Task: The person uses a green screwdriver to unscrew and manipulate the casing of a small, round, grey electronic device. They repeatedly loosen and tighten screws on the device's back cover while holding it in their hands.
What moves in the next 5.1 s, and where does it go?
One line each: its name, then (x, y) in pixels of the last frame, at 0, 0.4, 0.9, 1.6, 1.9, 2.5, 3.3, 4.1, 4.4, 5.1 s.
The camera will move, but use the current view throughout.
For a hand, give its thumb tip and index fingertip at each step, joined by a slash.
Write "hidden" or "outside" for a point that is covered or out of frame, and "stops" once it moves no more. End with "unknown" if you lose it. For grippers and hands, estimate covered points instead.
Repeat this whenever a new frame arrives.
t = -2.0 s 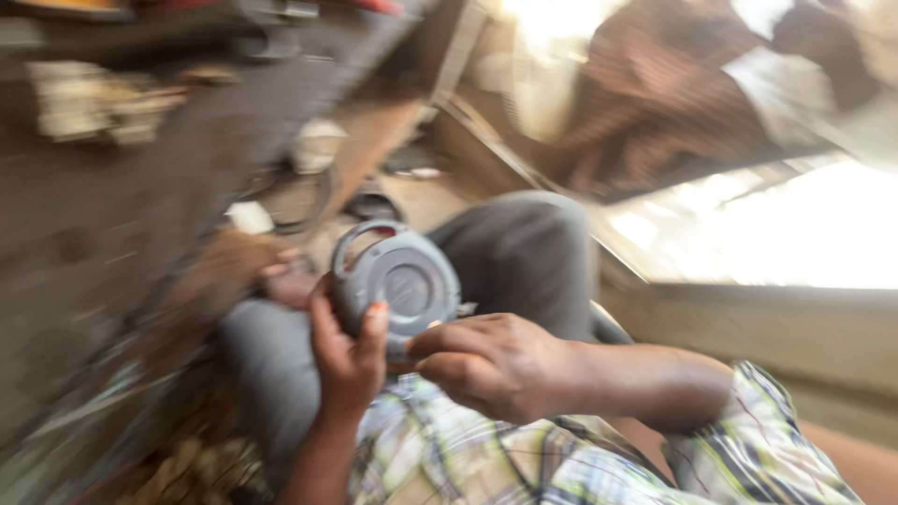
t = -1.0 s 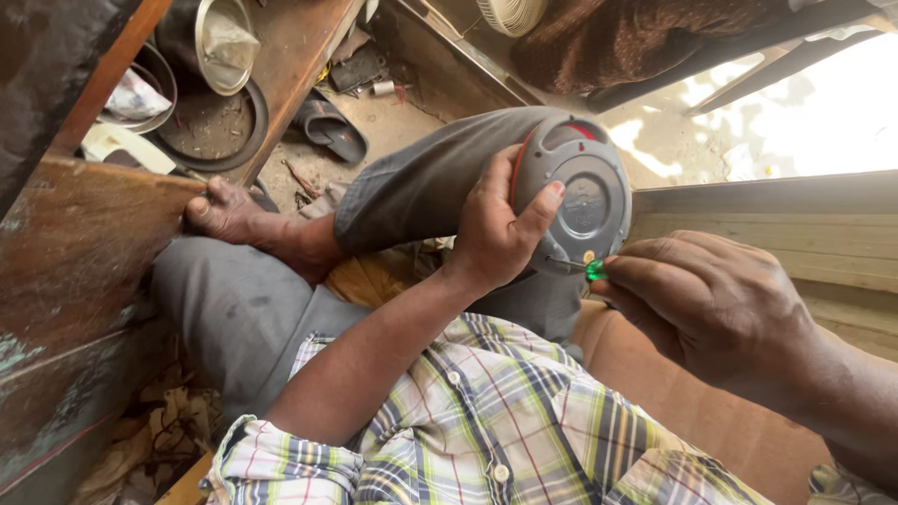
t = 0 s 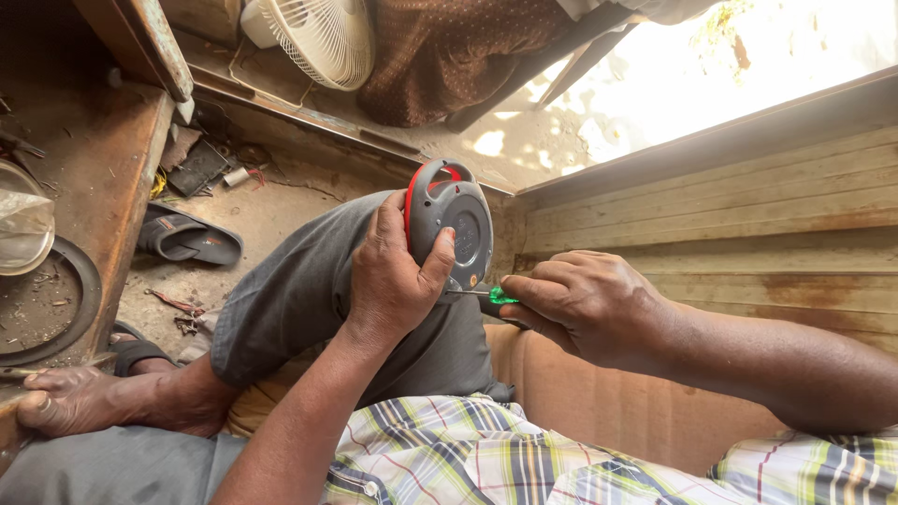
round grey and red extension cord reel: (450, 229) (452, 229) (450, 225) (445, 229) (443, 228) (443, 227) (433, 223) stops
green screwdriver: (500, 295) (493, 303) (497, 296) (481, 301) (478, 294) (484, 291) (469, 294) (473, 294) (462, 298) (460, 293)
left hand: (447, 234)/(410, 191) (447, 233)/(408, 188) (444, 227)/(406, 184) (436, 230)/(395, 189) (435, 227)/(399, 189) (434, 226)/(398, 189) (422, 227)/(389, 186) stops
right hand: (507, 318)/(507, 289) (516, 335)/(505, 301) (513, 325)/(507, 272) (518, 332)/(490, 308) (489, 328)/(482, 284) (488, 314)/(493, 289) (480, 328)/(475, 291) (479, 321)/(476, 278) (470, 319)/(498, 302) (470, 319)/(461, 275)

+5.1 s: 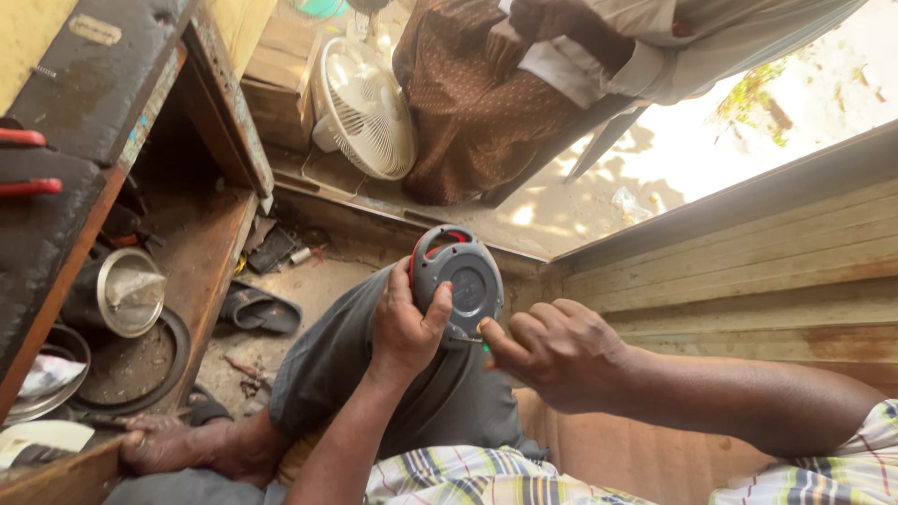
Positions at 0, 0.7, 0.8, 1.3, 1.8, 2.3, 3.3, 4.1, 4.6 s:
round grey and red extension cord reel: (457, 285) (456, 289) (457, 289) (456, 283) (456, 285) (455, 283) (447, 286) (442, 286) (436, 285)
green screwdriver: (485, 345) (472, 349) (484, 348) (486, 346) (480, 351) (482, 351) (485, 348) (461, 352) (447, 325)
left hand: (447, 290)/(419, 258) (444, 292)/(417, 263) (444, 291)/(417, 263) (441, 290)/(407, 260) (440, 290)/(412, 258) (443, 294)/(410, 259) (433, 293)/(400, 263) (427, 293)/(396, 263) (417, 290)/(393, 267)
right hand: (497, 369)/(485, 328) (493, 385)/(475, 350) (489, 378)/(492, 335) (525, 379)/(490, 356) (510, 383)/(480, 357) (518, 383)/(484, 357) (518, 373)/(494, 342) (493, 383)/(469, 353) (449, 345)/(452, 309)

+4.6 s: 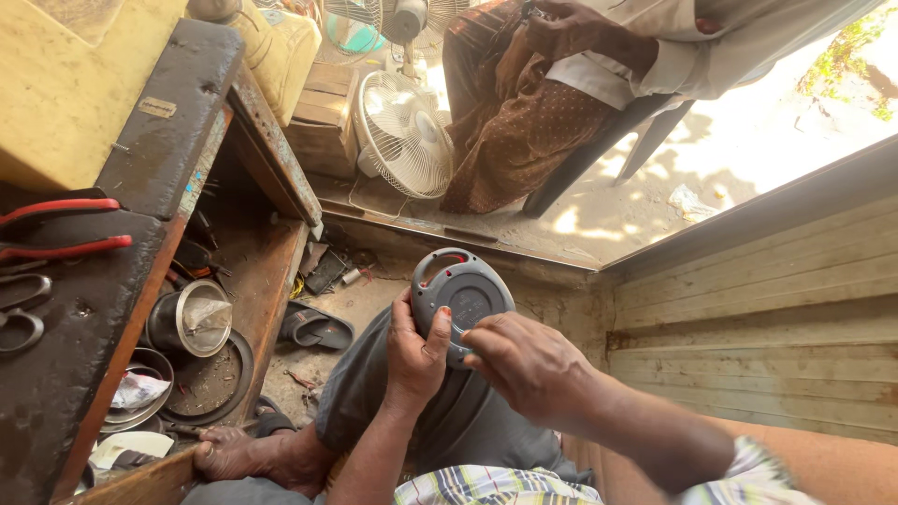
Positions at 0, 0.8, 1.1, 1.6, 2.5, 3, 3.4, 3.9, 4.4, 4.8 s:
round grey and red extension cord reel: (463, 304) (461, 300) (462, 301) (459, 301) (313, 362) (309, 364) (310, 363) (302, 360) (299, 361) (354, 365)
green screwdriver: (464, 348) (478, 359) (484, 354) (487, 358) (419, 338) (405, 363) (379, 342) (396, 404) (388, 367) (492, 299)
left hand: (444, 310)/(422, 287) (441, 307)/(419, 283) (442, 305)/(420, 282) (436, 306)/(421, 284) (318, 377)/(360, 325) (313, 375)/(359, 323) (309, 375)/(357, 323) (305, 370)/(344, 321) (309, 374)/(343, 321) (305, 375)/(339, 346)
right hand: (467, 367)/(468, 333) (468, 368)/(478, 335) (479, 367)/(482, 327) (476, 366)/(484, 331) (422, 345)/(457, 311) (408, 369)/(431, 340) (386, 345)/(413, 321) (403, 407)/(433, 382) (394, 370)/(403, 346) (508, 296)/(524, 243)

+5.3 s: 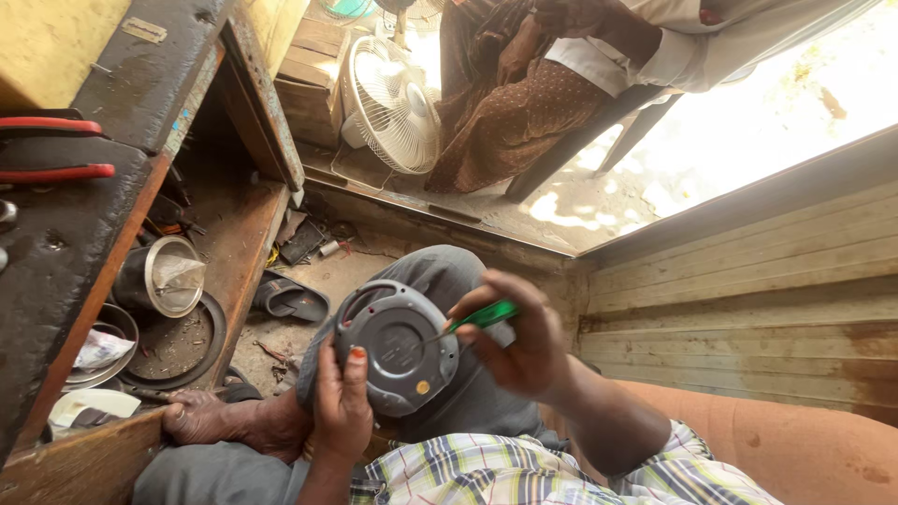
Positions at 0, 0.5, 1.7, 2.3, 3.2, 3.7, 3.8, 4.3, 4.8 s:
round grey and red extension cord reel: (396, 348) (396, 355) (383, 343) (378, 348) (374, 360) (385, 357) (379, 354) (377, 363) (383, 365)
green screwdriver: (474, 320) (479, 299) (423, 334) (423, 330) (415, 337) (410, 332) (397, 331) (365, 327) (372, 329)
left hand: (355, 353)/(358, 325) (349, 362)/(351, 335) (373, 366)/(329, 333) (376, 364)/(334, 333) (372, 375)/(333, 341) (380, 378)/(327, 336) (379, 377)/(323, 338) (381, 379)/(321, 339) (385, 384)/(325, 341)
right hand: (465, 333)/(488, 277) (483, 297)/(499, 236) (423, 335)/(423, 302) (426, 334)/(424, 293) (406, 347)/(410, 311) (403, 336)/(398, 307) (392, 331)/(389, 307) (367, 326)/(358, 304) (372, 349)/(382, 321)

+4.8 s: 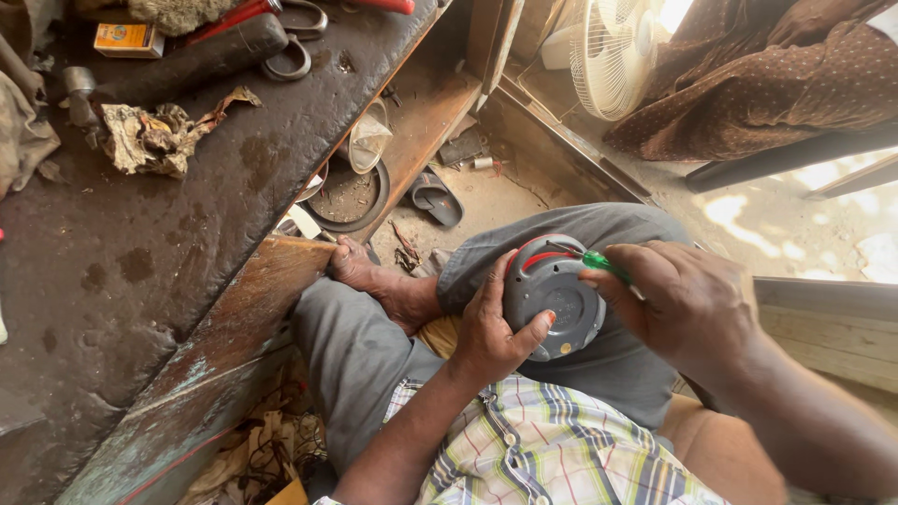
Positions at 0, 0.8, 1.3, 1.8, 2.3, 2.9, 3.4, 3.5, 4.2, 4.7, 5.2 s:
round grey and red extension cord reel: (554, 297) (547, 295) (530, 313) (530, 309) (537, 305) (268, 377) (257, 341) (265, 340) (238, 354) (228, 329) (235, 332)
green screwdriver: (596, 261) (591, 263) (587, 263) (582, 265) (485, 278) (201, 316) (197, 260) (215, 259) (154, 283) (161, 261) hidden
left hand: (547, 315)/(510, 248) (533, 313)/(508, 250) (524, 327)/(509, 260) (520, 322)/(507, 256) (518, 313)/(502, 253) (245, 402)/(168, 328) (226, 332)/(193, 276) (222, 325)/(186, 280) (311, 367)/(174, 296) (299, 348)/(178, 280) (304, 347)/(186, 281)
right hand: (586, 279)/(612, 258) (603, 290)/(582, 267) (579, 284)/(625, 283) (601, 295)/(591, 266) (564, 301)/(539, 252) (218, 322)/(168, 295) (223, 262)/(143, 236) (230, 266)/(161, 232) (148, 209)/(163, 240) (187, 207)/(214, 251) (163, 224)/(174, 237)

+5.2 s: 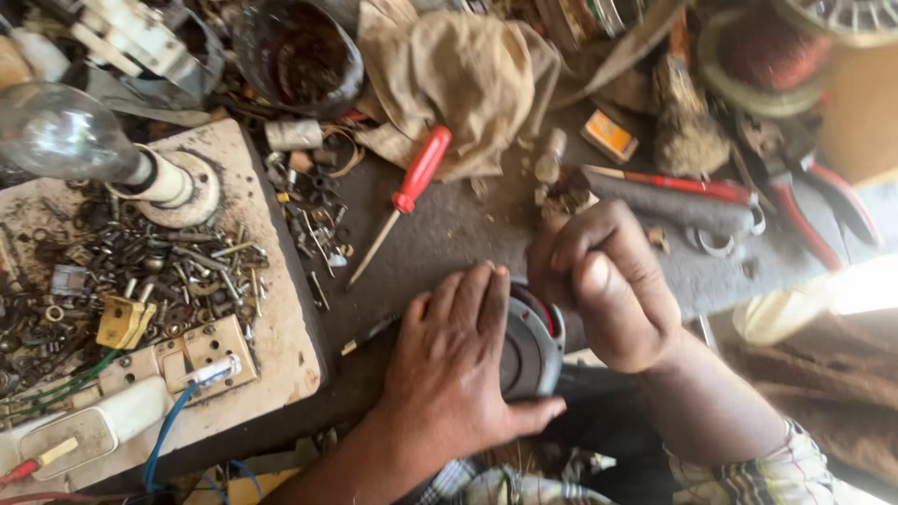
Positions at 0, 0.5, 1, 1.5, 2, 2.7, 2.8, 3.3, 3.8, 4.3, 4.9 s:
round grey and red extension cord reel: (505, 351) (500, 389) (497, 395) (511, 404) (504, 388) (499, 414) (503, 405) (555, 352) (646, 420) (533, 357) (547, 338)
green screwdriver: hidden hidden hidden (559, 323) (571, 352) (591, 401) (619, 409) (871, 477) outside outside (678, 484)
left hand: (554, 415)/(498, 272) (571, 378)/(511, 274) (577, 382)/(550, 275) (591, 414)/(520, 298) (575, 388)/(506, 295) (584, 413)/(517, 302) (586, 399)/(511, 293) (596, 302)/(532, 252) (703, 397)/(654, 332) (545, 311)/(495, 270) (561, 322)/(517, 246)
right hand: (594, 270)/(566, 266) (584, 296)/(544, 264) (567, 301)/(547, 273) (678, 322)/(639, 354) (647, 339)/(641, 361) (587, 404)/(603, 362) (600, 417)/(634, 375) outside outside/(865, 472) outside/(689, 496) outside/(689, 474)

